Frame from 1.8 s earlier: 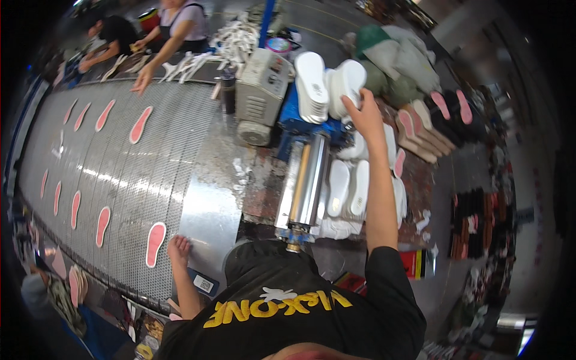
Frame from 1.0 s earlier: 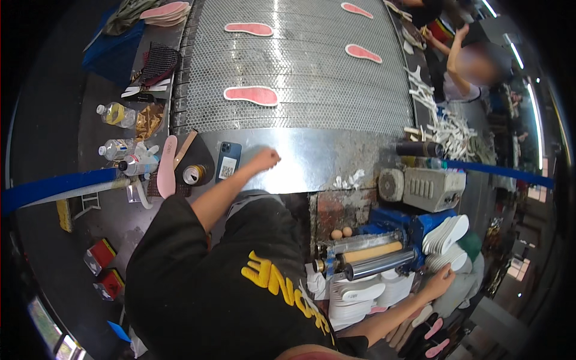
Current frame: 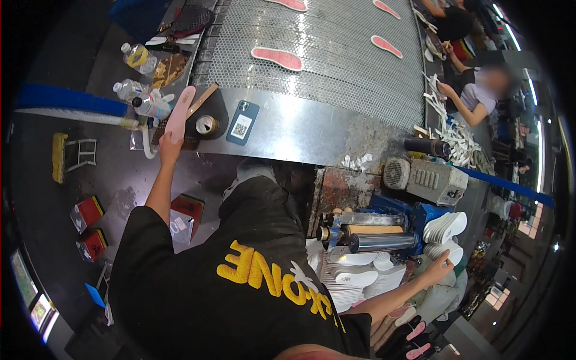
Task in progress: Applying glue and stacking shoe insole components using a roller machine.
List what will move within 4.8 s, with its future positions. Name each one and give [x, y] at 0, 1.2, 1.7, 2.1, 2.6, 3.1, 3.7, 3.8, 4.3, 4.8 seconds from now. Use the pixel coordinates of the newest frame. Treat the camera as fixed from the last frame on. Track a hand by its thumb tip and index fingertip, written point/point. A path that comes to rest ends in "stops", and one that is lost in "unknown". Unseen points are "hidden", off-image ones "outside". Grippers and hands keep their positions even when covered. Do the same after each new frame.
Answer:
pink insole: [180, 114] [198, 107] hidden hidden hidden hidden hidden hidden hidden hidden
white insole with pink underside: [453, 255] [453, 255] [454, 262] [452, 258] [456, 253] [459, 253] [465, 271] [451, 288] [369, 276] [393, 229]
left hand: [176, 136]/[169, 131] [315, 151]/[308, 152] [284, 150]/[283, 143] [284, 151]/[283, 143] [282, 149]/[282, 139] [281, 152]/[284, 141] [282, 156]/[285, 143] [280, 155]/[284, 141] [348, 168]/[357, 165] [377, 201]/[400, 210]
right hand: [448, 250]/[445, 259] [443, 258]/[443, 262] [443, 268]/[444, 269] [438, 265]/[440, 268] [441, 263]/[441, 267] [441, 263]/[448, 255] [450, 298]/[461, 293] [435, 306]/[441, 306] [352, 301]/[369, 297] [349, 271]/[364, 271]

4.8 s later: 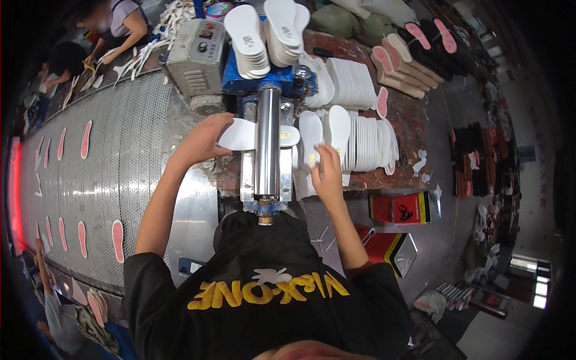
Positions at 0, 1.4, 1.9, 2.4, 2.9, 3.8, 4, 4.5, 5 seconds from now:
white insole with pink underside: [251, 135] [143, 173] [113, 144] [108, 144] stops
white insole with pink underside: [338, 130] [338, 130] [338, 130] [338, 130] [338, 130] [277, 141] [260, 141] [203, 151] [153, 230]
left hand: [227, 152]/[233, 119] [142, 195]/[152, 181] [111, 167]/[124, 164] [119, 170]/[123, 169] [198, 197]/[200, 198] [242, 162]/[246, 124] [239, 164]/[243, 126] [201, 180]/[200, 157] [154, 231]/[155, 223]
right hand: [320, 165]/[319, 147] [318, 223]/[316, 225] [322, 229]/[319, 226] [330, 229]/[324, 230] [332, 154]/[352, 151] [310, 159]/[309, 132] [306, 160]/[310, 140] [308, 213]/[304, 212] [315, 213]/[307, 210]

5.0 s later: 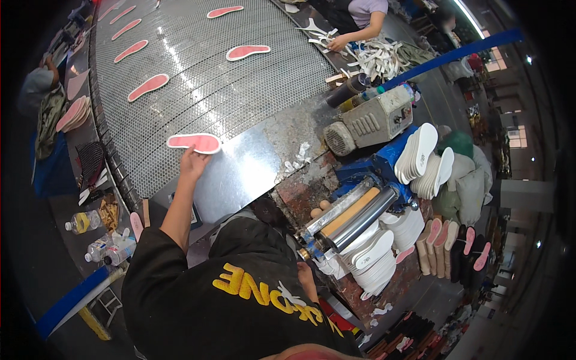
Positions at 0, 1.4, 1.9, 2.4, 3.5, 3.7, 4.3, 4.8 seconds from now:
white insole with pink underside: [193, 143] [175, 121] stops
white insole with pink underside: [444, 169] [445, 185] [366, 232] [340, 182] [259, 87] [260, 78] [266, 72] [258, 57]
left hand: [195, 145]/[202, 141] [233, 180]/[229, 179] [329, 190]/[359, 181] [317, 170]/[350, 166] [236, 83]/[247, 88] [241, 80]/[239, 89] [251, 84]/[242, 77] [261, 151]/[263, 150]
right hand: [298, 271]/[295, 264] [443, 221]/[448, 214] [380, 251]/[384, 248] [336, 253]/[332, 251] [300, 273]/[297, 270] [293, 279]/[294, 281] [284, 290]/[282, 287] [364, 270]/[369, 273]

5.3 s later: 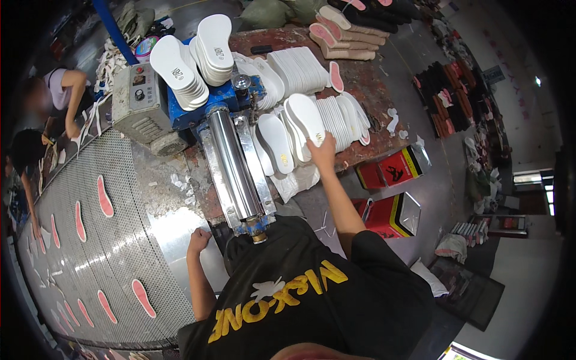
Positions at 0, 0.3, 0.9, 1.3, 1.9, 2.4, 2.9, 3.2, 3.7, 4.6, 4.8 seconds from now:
white insole with pink underside: [306, 119] [278, 148] [199, 175] [183, 243] [173, 292] [169, 285] [172, 284] [176, 280] [163, 295] stops
white insole with pink underside: [174, 63] [174, 63] [174, 63] [174, 63] [174, 63] [174, 63] [167, 63] [168, 60] [269, 120] [187, 188] [173, 230]
left hand: [208, 232]/[205, 234] [197, 200]/[188, 179] [193, 193]/[181, 161] [192, 241]/[189, 227] [181, 289]/[182, 284] [166, 290]/[163, 296] [169, 285]/[167, 288] [174, 284]/[172, 286] [165, 224]/[161, 219] [183, 208]/[175, 184] [179, 238]/[182, 228]
right hand: [308, 141]/[324, 131] [305, 157]/[294, 133] [297, 214]/[294, 211] [300, 205]/[299, 206] [295, 203]/[299, 205] [320, 199]/[314, 196] [178, 86]/[187, 67] [180, 76]/[190, 53] [315, 107]/[306, 93] [298, 213]/[300, 220] [305, 212]/[307, 218]

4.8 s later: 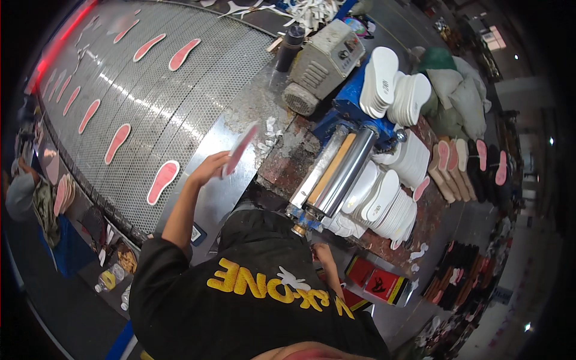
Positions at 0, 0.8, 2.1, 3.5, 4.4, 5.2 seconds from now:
white insole with pink underside: [240, 150] [217, 84] [204, 64] stops
white insole with pink underside: [383, 195] [383, 195] [383, 190] [357, 189] [255, 162] [216, 204]
left hand: [228, 158]/[235, 155] [188, 92]/[204, 96] [236, 193]/[234, 193] [288, 171]/[296, 150] [257, 181]/[261, 158] [216, 203]/[218, 194]
right hand: [314, 245]/[310, 250] [310, 252]/[306, 252] [361, 201]/[387, 204] [366, 209]/[379, 192] [321, 254]/[318, 249] [324, 225]/[320, 226]

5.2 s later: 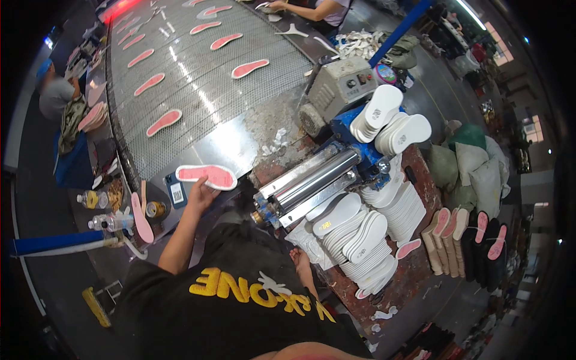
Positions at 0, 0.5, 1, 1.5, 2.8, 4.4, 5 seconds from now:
white insole with pink underside: [206, 176] [174, 153] [173, 150] [189, 149] hidden hidden [180, 151]
white insole with pink underside: [383, 106] [383, 106] [383, 106] [382, 103] [334, 202] [274, 97] [275, 92]
left hand: [206, 176]/[212, 172] [175, 157]/[182, 157] [171, 144]/[168, 143] [184, 150]/[183, 148] [285, 173]/[315, 153] [257, 103]/[259, 104] [243, 108]/[243, 112]
right hand: [298, 249]/[294, 248] [295, 248]/[292, 249] [295, 280]/[297, 279] [373, 117]/[389, 117] [335, 225]/[350, 209] [266, 279]/[267, 277] [328, 265]/[334, 264]

